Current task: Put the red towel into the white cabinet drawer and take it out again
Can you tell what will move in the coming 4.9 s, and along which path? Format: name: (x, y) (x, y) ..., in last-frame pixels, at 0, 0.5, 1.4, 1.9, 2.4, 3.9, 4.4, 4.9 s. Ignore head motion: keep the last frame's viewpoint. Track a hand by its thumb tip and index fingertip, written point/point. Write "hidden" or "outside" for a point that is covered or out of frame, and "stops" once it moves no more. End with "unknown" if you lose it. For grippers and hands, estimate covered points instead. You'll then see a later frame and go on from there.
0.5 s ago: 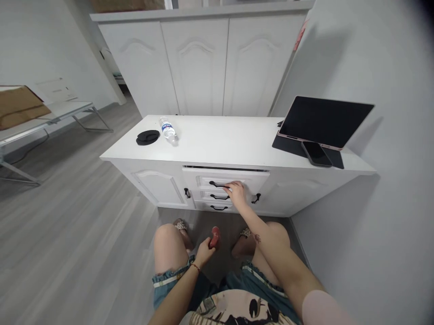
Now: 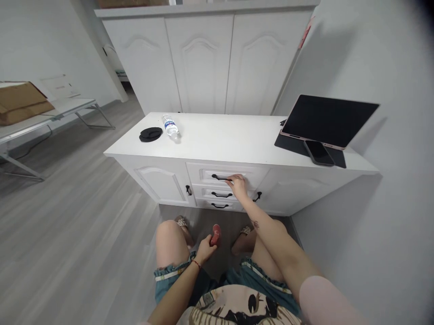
red patterned towel: (216, 235) (216, 244) (209, 235) (201, 223) (191, 208) (237, 209) (235, 199) (226, 195)
white drawer with black handle: (222, 193) (222, 193) (223, 199) (224, 213) (225, 224) hidden hidden (222, 227)
left hand: (214, 247)/(213, 244) (213, 242)/(213, 236) (202, 232)/(202, 228) unknown
right hand: (228, 179)/(226, 179) (233, 219)/(228, 211) (222, 209)/(221, 203) (223, 220)/(221, 218) (221, 232)/(220, 232) unknown

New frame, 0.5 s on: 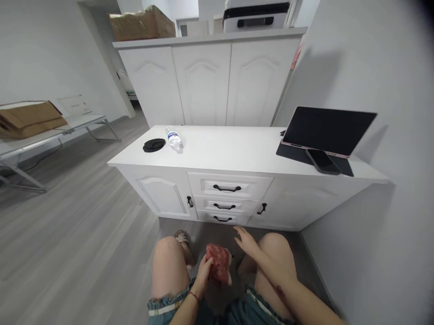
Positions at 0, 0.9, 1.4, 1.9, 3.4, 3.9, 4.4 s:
red patterned towel: (219, 262) (211, 251) (202, 236) (192, 219) (240, 221) (239, 211) (229, 206)
white drawer with black handle: (224, 205) (226, 210) (227, 225) (228, 237) hidden hidden (225, 242)
left hand: (215, 259)/(215, 252) (204, 247)/(203, 242) unknown
right hand: (236, 233)/(231, 223) (225, 221)/(223, 215) (226, 234)/(224, 231) (224, 247)/(224, 248) unknown

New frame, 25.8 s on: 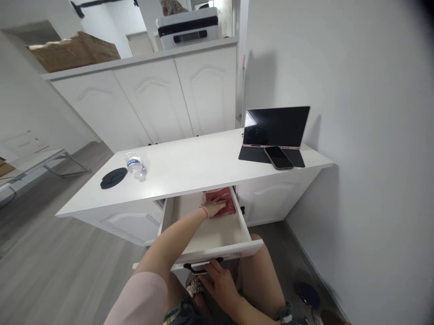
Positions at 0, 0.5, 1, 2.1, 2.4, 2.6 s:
red patterned towel: (220, 202) (218, 199) (199, 200) (190, 227) (204, 234) (209, 235)
left hand: (218, 212)/(227, 208) (226, 211)/(228, 198) (201, 208)/(208, 198) (180, 239)/(197, 230) (195, 248)/(213, 237) (198, 249)/(217, 240)

